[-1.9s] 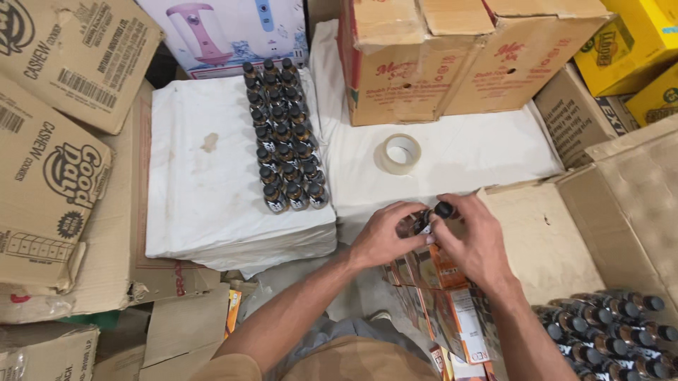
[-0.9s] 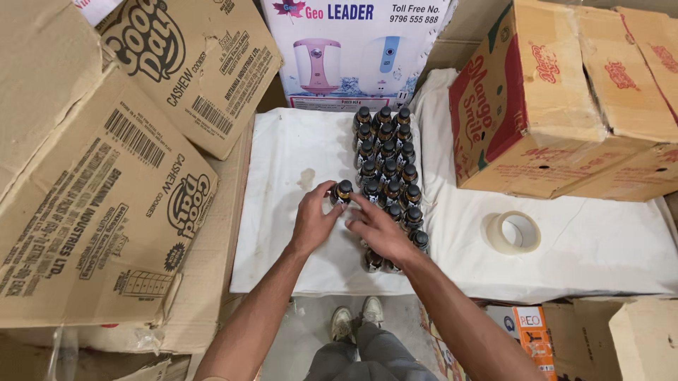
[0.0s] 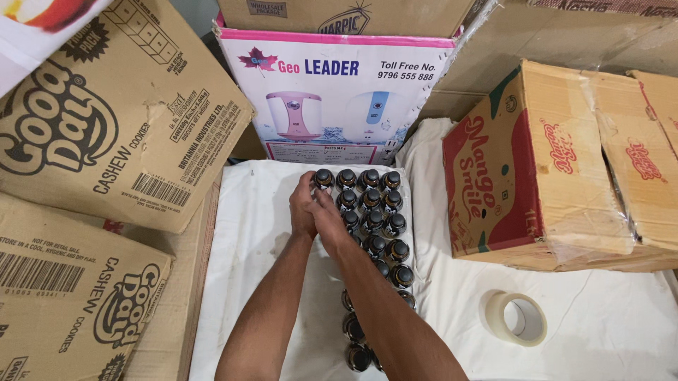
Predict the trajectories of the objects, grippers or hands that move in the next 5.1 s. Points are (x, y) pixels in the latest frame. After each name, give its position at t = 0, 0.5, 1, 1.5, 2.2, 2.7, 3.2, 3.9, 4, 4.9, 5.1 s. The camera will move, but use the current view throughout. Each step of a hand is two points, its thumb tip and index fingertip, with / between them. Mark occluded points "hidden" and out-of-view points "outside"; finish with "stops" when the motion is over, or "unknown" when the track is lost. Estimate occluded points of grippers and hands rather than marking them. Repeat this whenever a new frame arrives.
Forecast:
small dark drink bottle with black cap: hidden hidden hidden hidden hidden outside outside outside outside (368, 319) (329, 284)
left hand: (326, 192)/(316, 172) (311, 214)/(296, 193) (352, 275)/(353, 232) outside/(566, 363) outside outside outside outside outside (375, 363)/(368, 319) (331, 308)/(326, 273)
right hand: (297, 204)/(310, 190) (285, 224)/(293, 201) (389, 297)/(395, 252) outside outside outside outside outside outside (383, 363)/(388, 328) (332, 347)/(347, 304)

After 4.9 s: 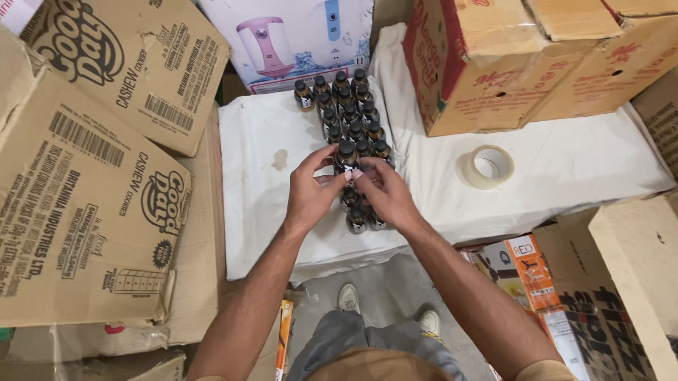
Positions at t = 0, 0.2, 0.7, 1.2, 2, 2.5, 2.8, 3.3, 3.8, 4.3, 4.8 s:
small dark drink bottle with black cap: (346, 162) (313, 148) (301, 132) (306, 119) (314, 112) stops
left hand: (350, 175)/(339, 146) (315, 159)/(306, 132) (304, 139)/(296, 122) (308, 125)/(297, 107) (338, 137)/(347, 112) (471, 194)/(497, 165) (595, 263)/(635, 237) outside outside outside outside
right hand: (356, 174)/(361, 161) (315, 167)/(327, 153) (287, 139)/(297, 132) (294, 128)/(299, 124) (344, 142)/(354, 111) (529, 219)/(542, 188) (667, 303)/outside outside outside outside outside

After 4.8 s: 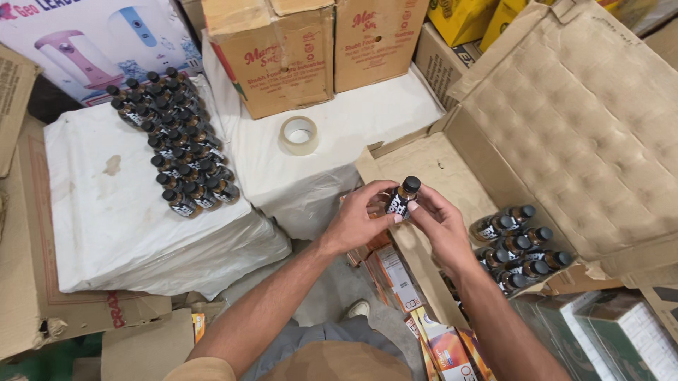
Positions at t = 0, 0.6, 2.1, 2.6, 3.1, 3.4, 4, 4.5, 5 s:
small dark drink bottle with black cap: (402, 199) (239, 190) (128, 137) (141, 129) stops
left hand: (401, 219)/(397, 183) (216, 208)/(212, 170) (121, 142)/(109, 125) (126, 139)/(103, 123) (93, 127)/(93, 110) (99, 144)/(109, 110) (298, 196)/(320, 159) (436, 244)/(454, 221) (462, 259)/(471, 235)
right hand: (407, 204)/(409, 181) (239, 197)/(247, 190) (55, 130)/(104, 133) (59, 139)/(103, 135) (74, 131)/(93, 112) (119, 138)/(137, 112) (325, 205)/(340, 177) (467, 249)/(469, 226) (472, 252)/(475, 234)

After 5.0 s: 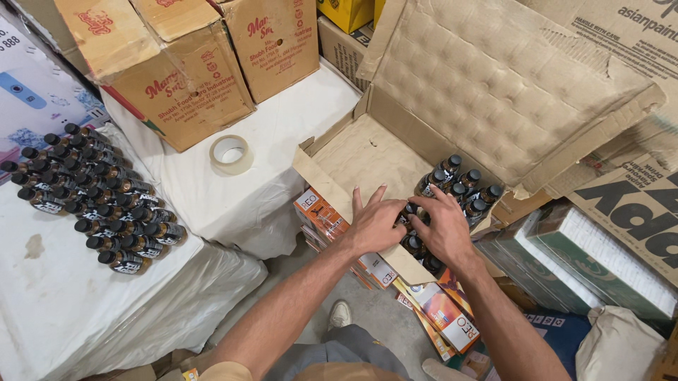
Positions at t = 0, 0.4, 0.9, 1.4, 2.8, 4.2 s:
small dark drink bottle with black cap: (409, 213) (399, 198) (305, 183) (124, 225) (47, 226) (63, 212)
left hand: (401, 227)/(405, 203) (390, 214)/(400, 178) (305, 198)/(294, 165) (105, 244)/(87, 213) (26, 232)/(10, 220) (118, 206)/(114, 174)
right hand: (410, 217)/(409, 200) (404, 197)/(404, 178) (300, 182)/(296, 156) (116, 245)/(108, 213) outside/(30, 220) (152, 214)/(159, 182)

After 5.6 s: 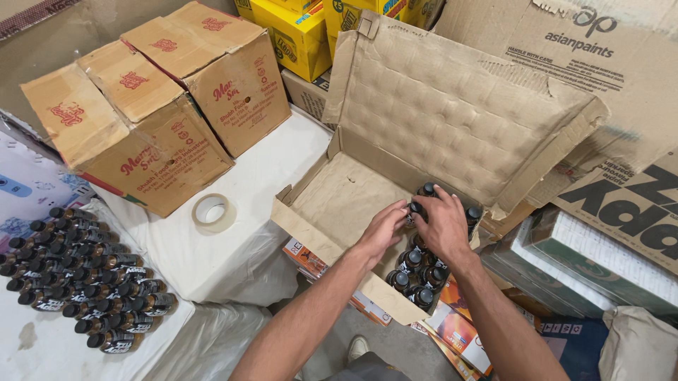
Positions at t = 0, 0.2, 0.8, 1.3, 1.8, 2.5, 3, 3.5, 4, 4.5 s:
small dark drink bottle with black cap: (413, 213) (409, 211) (337, 236) (173, 325) outside (47, 370) (52, 328) (67, 315) stops
left hand: (407, 211)/(405, 201) (400, 215)/(401, 197) (333, 250)/(326, 218) (168, 342)/(156, 311) outside outside/(15, 371) (38, 341)/(15, 333) (55, 351)/(36, 349) (35, 359)/(35, 356) (126, 322)/(133, 270)
right hand: (414, 215)/(414, 198) (410, 213)/(410, 196) (337, 229)/(341, 204) (164, 326)/(161, 300) outside outside/(37, 374) outside/(26, 338) outside/(38, 350) outside/(4, 373) (164, 306)/(177, 263)

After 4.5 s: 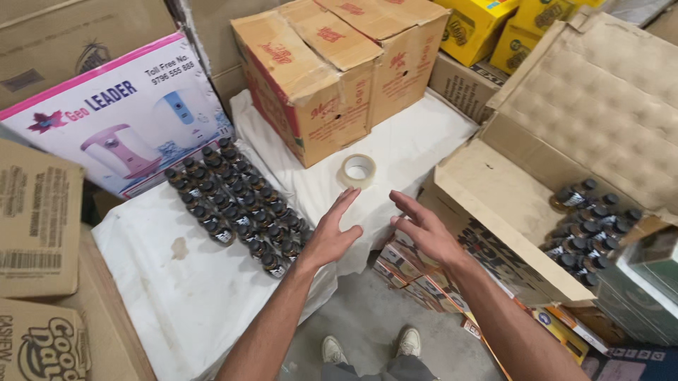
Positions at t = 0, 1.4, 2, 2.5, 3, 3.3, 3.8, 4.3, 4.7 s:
small dark drink bottle with black cap: (573, 196) (573, 196) (571, 190) (567, 191) (539, 186) (459, 194) (316, 237) (242, 271) (238, 267)
left hand: (358, 229)/(359, 188) (593, 251)/(588, 232) (609, 199)/(596, 176) (617, 191)/(600, 172) (574, 187)/(568, 161) (489, 202)/(480, 176) (322, 252)/(309, 230) (239, 282)/(227, 263) (234, 273)/(222, 256)
right hand: (392, 223)/(392, 191) (611, 244)/(601, 231) (616, 186)/(617, 172) (597, 188)/(597, 172) (587, 170)/(599, 134) (490, 191)/(486, 167) (338, 263)/(326, 229) (236, 318)/(247, 274) (216, 304)/(235, 271)

